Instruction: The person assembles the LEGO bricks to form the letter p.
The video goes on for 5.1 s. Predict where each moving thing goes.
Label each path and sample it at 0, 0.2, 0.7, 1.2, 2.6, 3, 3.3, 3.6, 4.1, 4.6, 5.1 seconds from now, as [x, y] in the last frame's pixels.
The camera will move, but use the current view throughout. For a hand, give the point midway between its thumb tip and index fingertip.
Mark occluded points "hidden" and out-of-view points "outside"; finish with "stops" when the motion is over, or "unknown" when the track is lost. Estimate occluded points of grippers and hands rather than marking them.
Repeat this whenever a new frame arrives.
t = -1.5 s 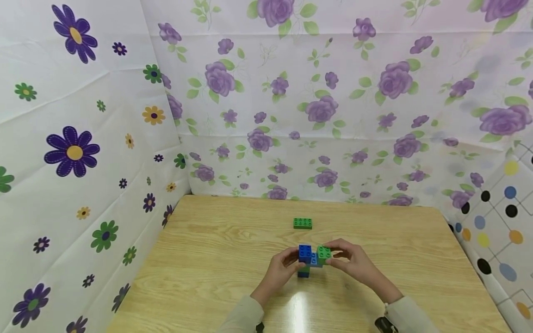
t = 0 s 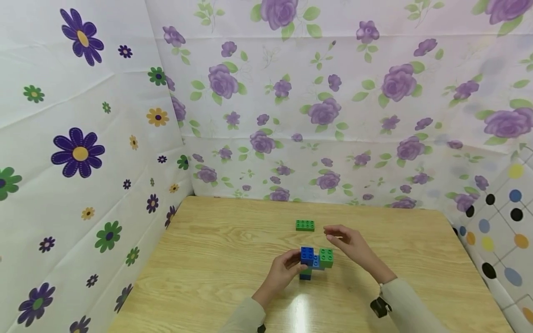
long green 2x4 LEGO brick: [305, 225] [305, 225] [305, 225] [305, 225] [304, 226] [305, 226] [307, 224] [308, 223] [309, 224] [311, 230] [316, 238]
right hand: [321, 231] [319, 225] [314, 218] [310, 219] [307, 226] [308, 225] [311, 223] [312, 222] [313, 223] [316, 228] [321, 237]

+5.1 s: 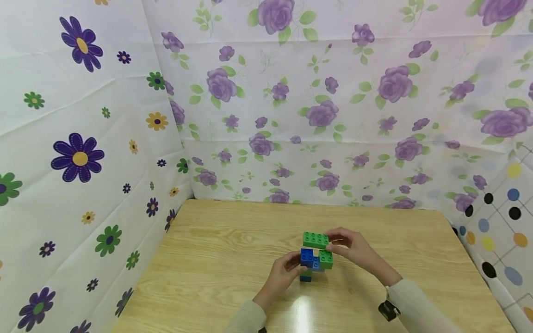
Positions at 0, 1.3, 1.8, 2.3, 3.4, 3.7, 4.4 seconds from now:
long green 2x4 LEGO brick: [315, 240] [313, 252] stops
right hand: [321, 239] [317, 249] [316, 250] [310, 248] [306, 250] [307, 249] [321, 253]

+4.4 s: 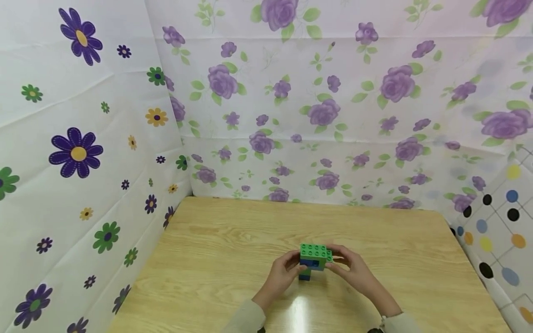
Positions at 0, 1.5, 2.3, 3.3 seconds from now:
long green 2x4 LEGO brick: [313, 252] [311, 241] [308, 238] [304, 241]
left hand: [302, 257] [297, 248] [294, 247] [293, 252]

